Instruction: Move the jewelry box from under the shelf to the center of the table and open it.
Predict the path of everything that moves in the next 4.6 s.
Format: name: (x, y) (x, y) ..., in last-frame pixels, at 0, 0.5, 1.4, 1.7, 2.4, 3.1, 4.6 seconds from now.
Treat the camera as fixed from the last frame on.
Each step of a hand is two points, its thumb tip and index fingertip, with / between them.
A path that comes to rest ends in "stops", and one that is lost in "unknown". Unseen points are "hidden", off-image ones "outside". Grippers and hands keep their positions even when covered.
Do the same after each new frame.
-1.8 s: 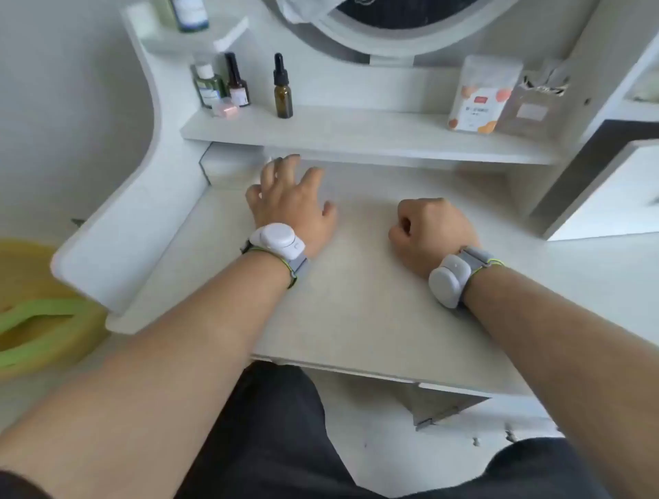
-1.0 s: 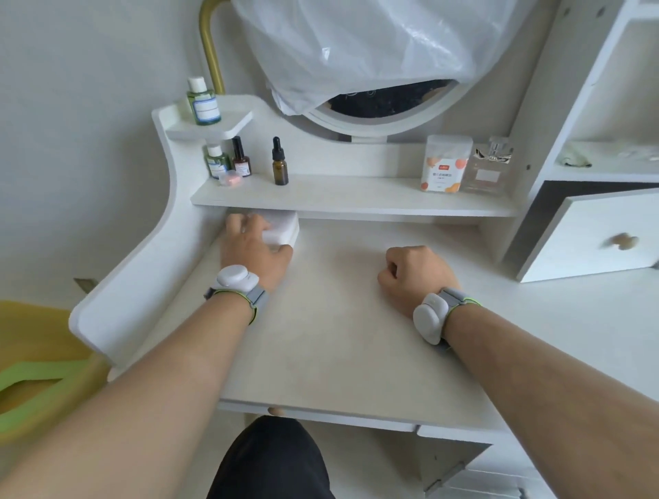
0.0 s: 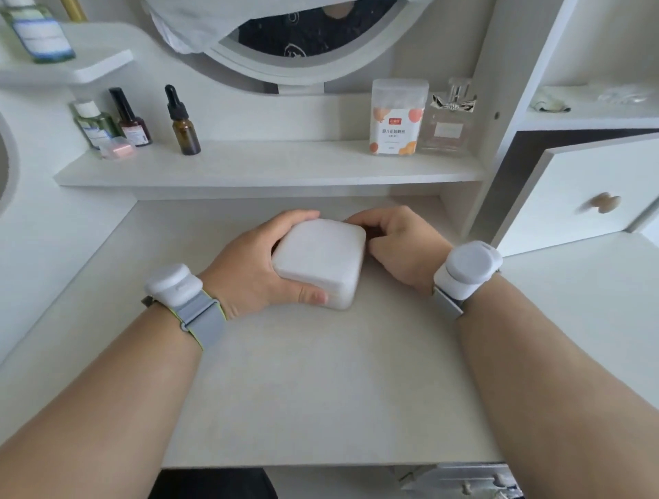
white zippered jewelry box: (320, 261) (318, 258) (301, 222) (303, 223) (319, 224) (333, 226) (320, 266)
left hand: (328, 301)/(321, 216) (328, 297)/(316, 215) (323, 233)/(281, 194) (324, 236)/(289, 199) (320, 264)/(311, 216) (305, 253)/(297, 226) (271, 207)/(293, 211)
right hand: (381, 244)/(338, 230) (375, 234)/(347, 228) (340, 250)/(314, 221) (326, 261)/(304, 223) (328, 248)/(325, 197) (322, 253)/(358, 187) (330, 236)/(331, 226)

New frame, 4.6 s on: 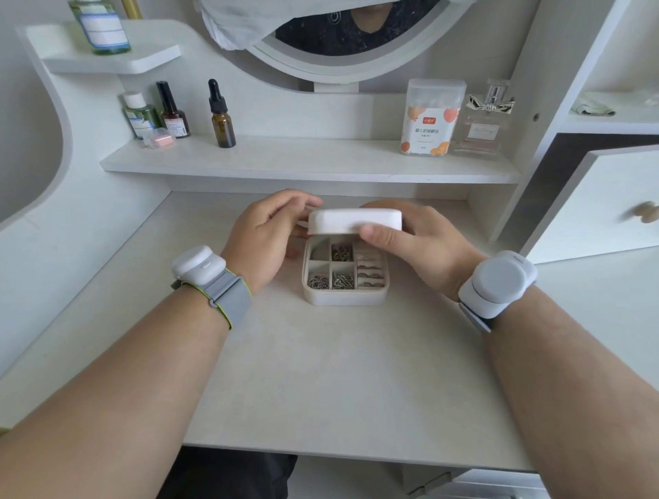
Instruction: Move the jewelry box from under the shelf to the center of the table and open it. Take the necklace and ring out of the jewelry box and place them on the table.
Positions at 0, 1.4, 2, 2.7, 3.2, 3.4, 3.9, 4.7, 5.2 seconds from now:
white zippered jewelry box: (348, 259) (361, 273) (357, 263) (358, 262) (354, 264) (354, 267) (352, 259) stops
silver chain necklace: (342, 252) (342, 252) (342, 252) (342, 252) (379, 262) (384, 258) (378, 224) (314, 223) (311, 243)
left hand: (301, 201)/(322, 206) (330, 230)/(320, 213) (351, 265)/(360, 242) (342, 249)/(358, 249) (351, 248)/(358, 252) (363, 245)/(355, 231) (337, 193)/(341, 205) (301, 215)/(318, 226) (291, 240)/(315, 216)
right hand: (360, 230)/(358, 223) (357, 222)/(363, 198) (375, 214)/(379, 203) (378, 213)/(375, 196) (377, 215)/(374, 200) (377, 215)/(370, 203) (380, 214)/(374, 204) stops

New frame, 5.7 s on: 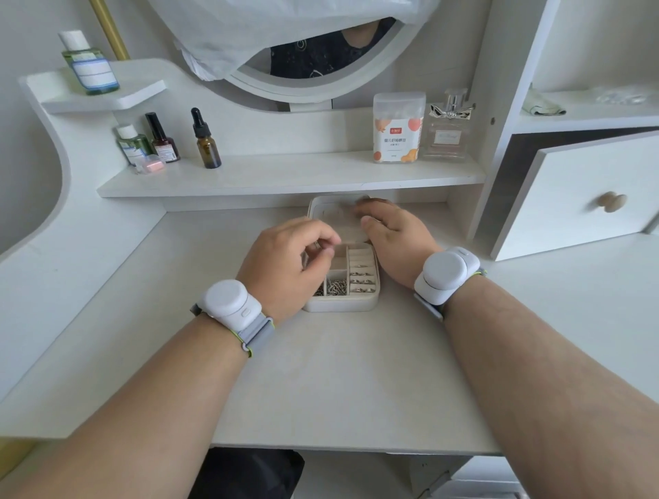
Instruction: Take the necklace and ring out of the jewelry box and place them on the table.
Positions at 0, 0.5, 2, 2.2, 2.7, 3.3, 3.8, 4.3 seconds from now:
white zippered jewelry box: (343, 263) (351, 281) (338, 263) (344, 266) (348, 283) (344, 284) (346, 283) (336, 262)
left hand: (325, 248)/(335, 245) (358, 255)/(365, 259) (256, 233)/(262, 234) (338, 242)/(341, 246) (358, 267)/(365, 273) (362, 271)/(366, 272) (363, 265)/(366, 269) (262, 257)/(260, 256)

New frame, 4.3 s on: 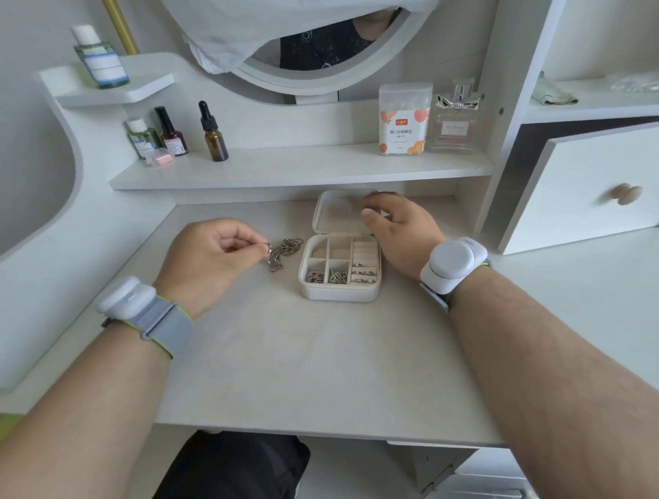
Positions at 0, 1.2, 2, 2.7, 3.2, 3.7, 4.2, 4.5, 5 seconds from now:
white zippered jewelry box: (342, 254) (342, 255) (351, 271) (351, 270) (340, 255) stops
silver band ring: (268, 248) (256, 268) hidden hidden hidden (253, 270) stops
silver band ring: hidden hidden hidden hidden (290, 241) (253, 253) stops
left hand: (268, 248)/(266, 247) (256, 246)/(260, 252) (357, 253)/(354, 261) (357, 261)/(355, 266) (288, 241)/(287, 243) (252, 246)/(255, 246) (252, 246)/(257, 250) (246, 233)/(256, 233) (347, 298)/(324, 264)
right hand: (367, 208)/(360, 205) (365, 209)/(361, 203) (363, 211)/(360, 202) (362, 212)/(360, 203) (364, 212)/(359, 204) (365, 210)/(362, 201) (364, 210)/(361, 199) (370, 208)/(362, 196) (377, 208)/(372, 189)

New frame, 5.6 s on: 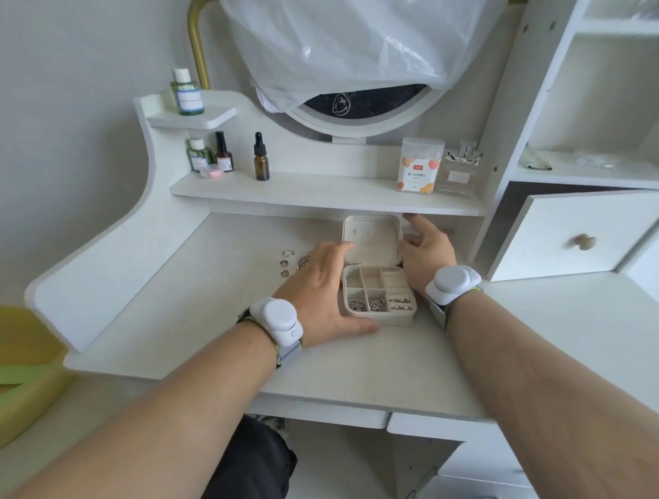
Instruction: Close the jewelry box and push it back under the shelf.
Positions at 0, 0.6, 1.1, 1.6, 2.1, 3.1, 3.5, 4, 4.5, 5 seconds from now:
white zippered jewelry box: (376, 276) (377, 283) (379, 288) (385, 288) (392, 300) (393, 309) (390, 303) (392, 291) (400, 273) (378, 278)
left hand: (378, 329)/(354, 243) (374, 339)/(341, 218) (377, 325)/(362, 243) (382, 332)/(375, 243) (357, 245)/(375, 263) (355, 283)/(358, 273) (351, 273)/(356, 272) (341, 265)/(357, 260) (352, 272)/(363, 258) (337, 261)/(344, 251)
right hand: (410, 245)/(403, 214) (421, 273)/(398, 250) (384, 269)/(377, 249) (390, 265)/(381, 247) (394, 269)/(387, 263) (391, 278)/(381, 270) (392, 272)/(383, 266) (396, 259)/(397, 253) (417, 247)/(416, 244) (399, 249)/(385, 246)

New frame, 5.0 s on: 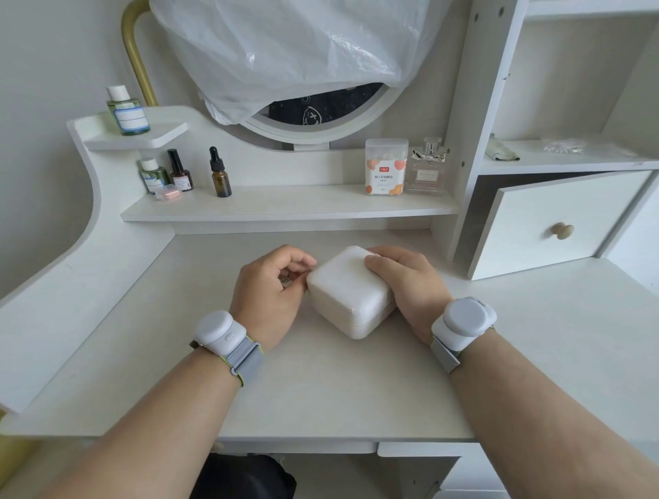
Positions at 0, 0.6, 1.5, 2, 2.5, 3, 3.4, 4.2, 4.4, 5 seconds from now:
white zippered jewelry box: (352, 290) (364, 278) (355, 277) (363, 283) (369, 275) (377, 264) (371, 265) (372, 280) (373, 279) (371, 264)
left hand: (307, 276)/(313, 266) (311, 275)/(309, 274) (302, 266)/(305, 266) (307, 267)/(316, 263) (309, 273)/(317, 261) (326, 287)/(327, 276) (315, 277)/(326, 268) (311, 271)/(317, 263) (312, 272)/(316, 264) (343, 283)/(335, 262)
right hand: (370, 258)/(356, 256) (384, 252)/(374, 244) (378, 249)/(384, 262) (378, 263)/(356, 256) (382, 257)/(364, 249) (392, 248)/(376, 239) (382, 247)/(385, 245) (378, 256)/(359, 261) (379, 255)/(362, 262) (394, 242)/(386, 242)

